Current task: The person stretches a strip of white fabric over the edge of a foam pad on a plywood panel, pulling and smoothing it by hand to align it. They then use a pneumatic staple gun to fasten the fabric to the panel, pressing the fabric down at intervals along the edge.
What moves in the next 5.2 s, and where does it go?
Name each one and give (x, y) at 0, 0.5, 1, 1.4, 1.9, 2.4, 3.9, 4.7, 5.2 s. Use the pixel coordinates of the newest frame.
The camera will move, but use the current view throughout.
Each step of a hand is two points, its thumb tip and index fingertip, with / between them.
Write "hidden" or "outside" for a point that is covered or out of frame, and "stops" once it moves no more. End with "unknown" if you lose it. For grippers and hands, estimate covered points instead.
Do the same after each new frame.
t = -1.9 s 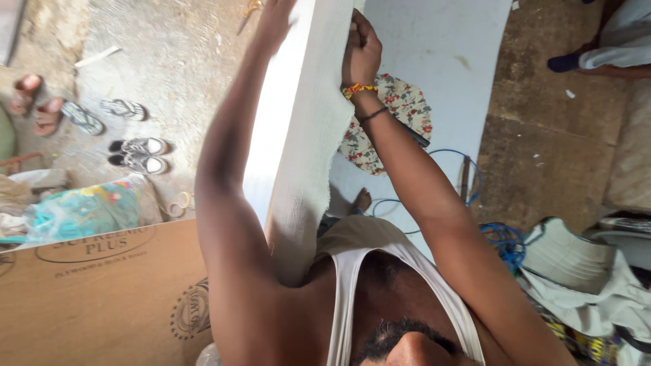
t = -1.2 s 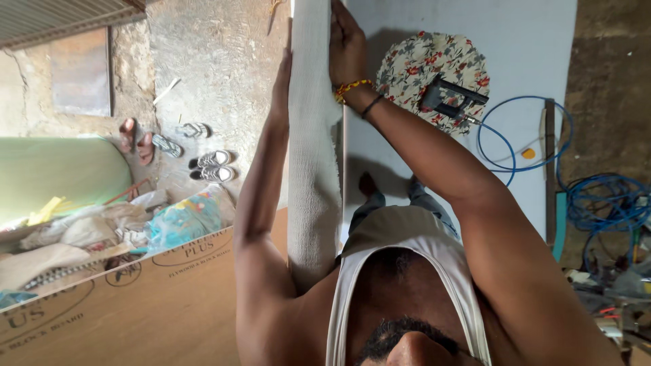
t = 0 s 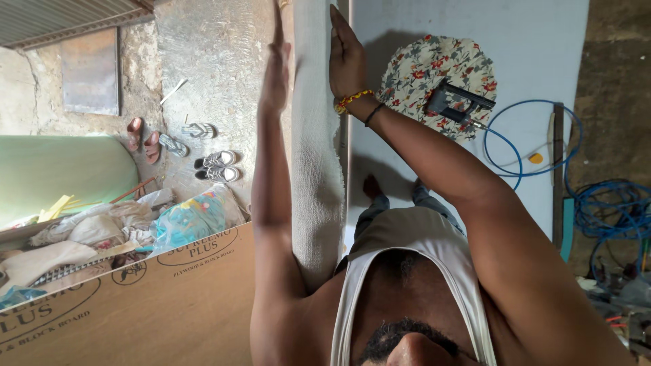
grey and red pneumatic staple gun: (457, 104) (457, 104) (457, 104) (457, 104) (457, 104) (457, 104) (457, 104) (446, 83) (375, 16)
white upholstery fabric: (315, 137) (318, 141) (319, 144) (321, 171) (300, 131) (292, 136) (305, 97) (309, 102) (312, 114)
left hand: (278, 39)/outside (323, 23)/outside (300, 77)/(294, 27) (359, 137)/(347, 76) outside (292, 1)/outside (285, 37)/outside (295, 54)/outside (307, 45)/outside
right hand: (335, 27)/outside (339, 25)/outside (335, 20)/outside (325, 27)/outside (322, 34)/(321, 3) (317, 39)/(315, 9) (420, 81)/(428, 61) (437, 95)/(444, 81) (383, 44)/(391, 20)

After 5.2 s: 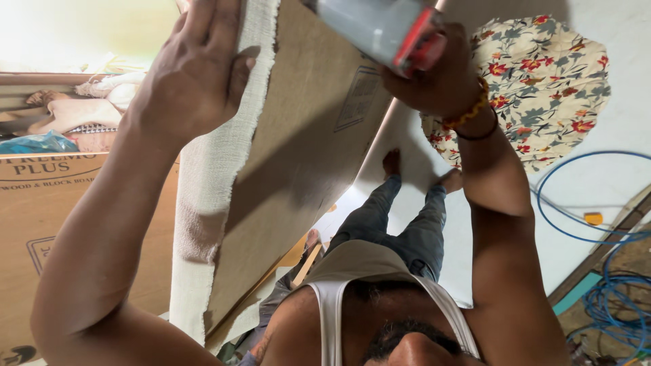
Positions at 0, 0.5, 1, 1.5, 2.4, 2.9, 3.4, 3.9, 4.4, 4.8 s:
grey and red pneumatic staple gun: (376, 28) (353, 33) (335, 63) (413, 91) (521, 122) (487, 144) stops
white upholstery fabric: (219, 158) (215, 164) (217, 169) (216, 160) (224, 126) (261, 118) outside (285, 108) (336, 116) (313, 143)
left hand: (247, 58)/outside (246, 59)/(233, 2) (248, 58)/(237, 12) (249, 52)/outside (248, 52)/outside (279, 15)/outside outside (238, 14)/outside (305, 147)/(332, 128) (297, 126)/(308, 76)
right hand: (388, 64)/(405, 38) (368, 73)/(378, 69) (356, 104)/(367, 88) (429, 128)/(443, 96) (473, 119)/(487, 107) outside unknown

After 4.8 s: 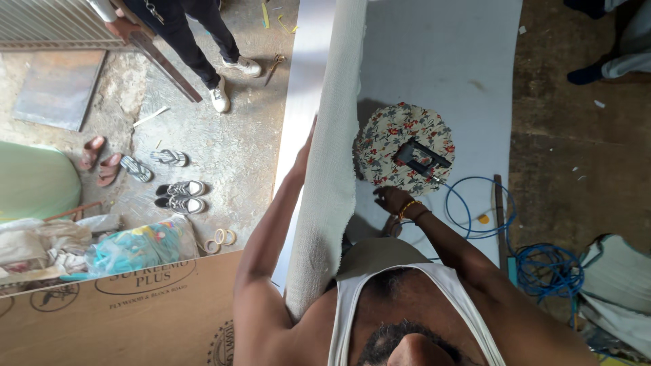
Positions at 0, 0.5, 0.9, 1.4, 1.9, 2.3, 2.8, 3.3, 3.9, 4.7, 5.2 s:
white upholstery fabric: (331, 163) (321, 165) (330, 155) (322, 159) (352, 133) (364, 135) (330, 135) (309, 137) (301, 145) (292, 142) (289, 143)
left hand: (331, 138)/(326, 111) (274, 89)/(284, 76) (301, 147)/(298, 145) (297, 154)/(289, 144) (303, 136)/(293, 133) (336, 117)/(335, 117) (322, 90)/(322, 62) (301, 56)/(303, 32) (279, 82)/(282, 46) (294, 48)/(294, 19) (280, 69)/(282, 39)
right hand: (370, 200)/(369, 192) (357, 103)/(353, 101) (364, 51)/(359, 44) (352, 58)/(344, 51) (379, 82)/(376, 68) (389, 100)/(390, 84) (354, 94)/(354, 76) (333, 93)/(333, 76) (325, 95)/(327, 76) (320, 90)/(324, 68) (318, 95)/(320, 75)

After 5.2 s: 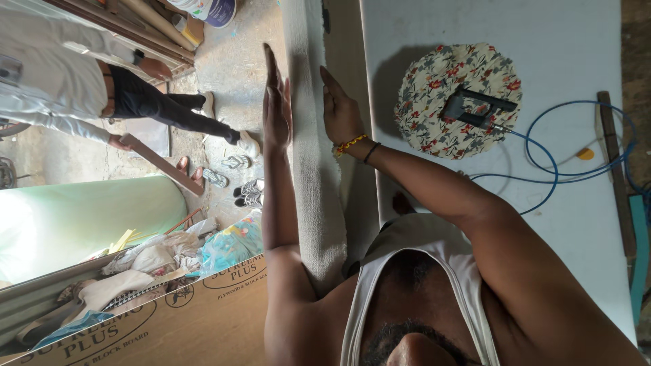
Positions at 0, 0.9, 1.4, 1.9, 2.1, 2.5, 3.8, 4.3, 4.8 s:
grey and red pneumatic staple gun: (476, 108) (476, 108) (476, 108) (476, 108) (476, 108) (472, 105) (361, 90) (347, 101) (463, 112)
white upholstery fabric: (313, 147) (312, 151) (310, 176) (299, 163) (311, 156) (318, 172) (310, 213) (306, 216) (305, 190)
left hand: (275, 89)/(272, 54) (284, 55)/(279, 20) (313, 107)/(304, 62) (281, 142)/(280, 95) (294, 131)/(288, 84) (297, 131)/(297, 88) (300, 131)/(307, 103) (301, 133)/(303, 126) (299, 121)/(314, 95)
right hand: (327, 93)/(324, 70) (327, 89)/(323, 65) (321, 97)/(319, 72) (376, 124)/(376, 112) (449, 114)/(456, 92) (455, 127)/(461, 99) (380, 106)/(381, 93) (374, 111)/(380, 103) (465, 117)/(452, 93)

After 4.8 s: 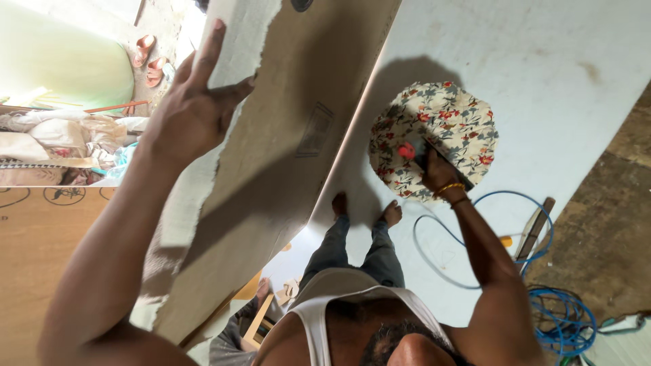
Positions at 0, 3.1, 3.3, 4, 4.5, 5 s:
grey and red pneumatic staple gun: (427, 158) hidden (431, 144) stops
white upholstery fabric: (193, 183) (259, 190) (260, 193) (285, 205) (291, 206) (281, 204)
left hand: (225, 103)/(255, 83) (274, 48)/outside (271, 53)/outside (283, 71)/outside (296, 63)/outside (284, 55)/outside
right hand: (422, 166)/(425, 137) (268, 66)/(273, 45) (270, 56)/(267, 49) (283, 74)/(288, 59) (298, 67)/(300, 49) (263, 73)/(276, 54)

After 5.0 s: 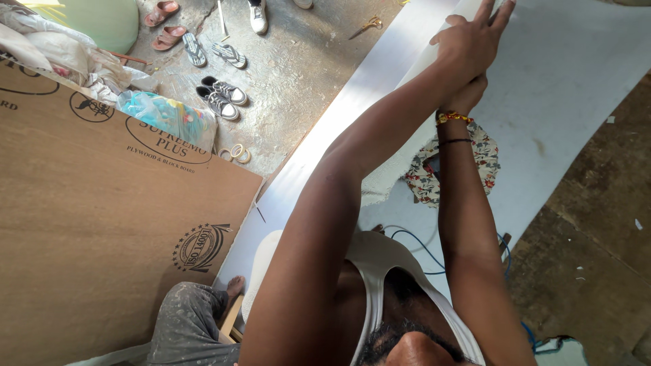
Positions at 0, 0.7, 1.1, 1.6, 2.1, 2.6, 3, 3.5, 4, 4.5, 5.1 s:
white upholstery fabric: (397, 163) (382, 139) (385, 128) (376, 123) (389, 107) (393, 117) (397, 116) (383, 140) (377, 120) (375, 118) (375, 125)
left hand: (486, 39)/outside (481, 46)/outside (471, 47)/outside (479, 46)/outside (483, 44)/outside (406, 63)/(404, 59) (431, 61)/(450, 64) (428, 99)/(447, 66) (446, 40)/(462, 4) (430, 24)/outside (428, 88)/(423, 24)
right hand: (456, 48)/(467, 39) (458, 47)/(472, 36) (454, 52)/(466, 39) (451, 55)/(459, 43) (456, 52)/(462, 39) (458, 72)/(466, 54) (452, 75)/(460, 56) (444, 82)/(456, 62) (435, 74)/(447, 55) (432, 68)/(444, 50) (436, 67)/(451, 48)

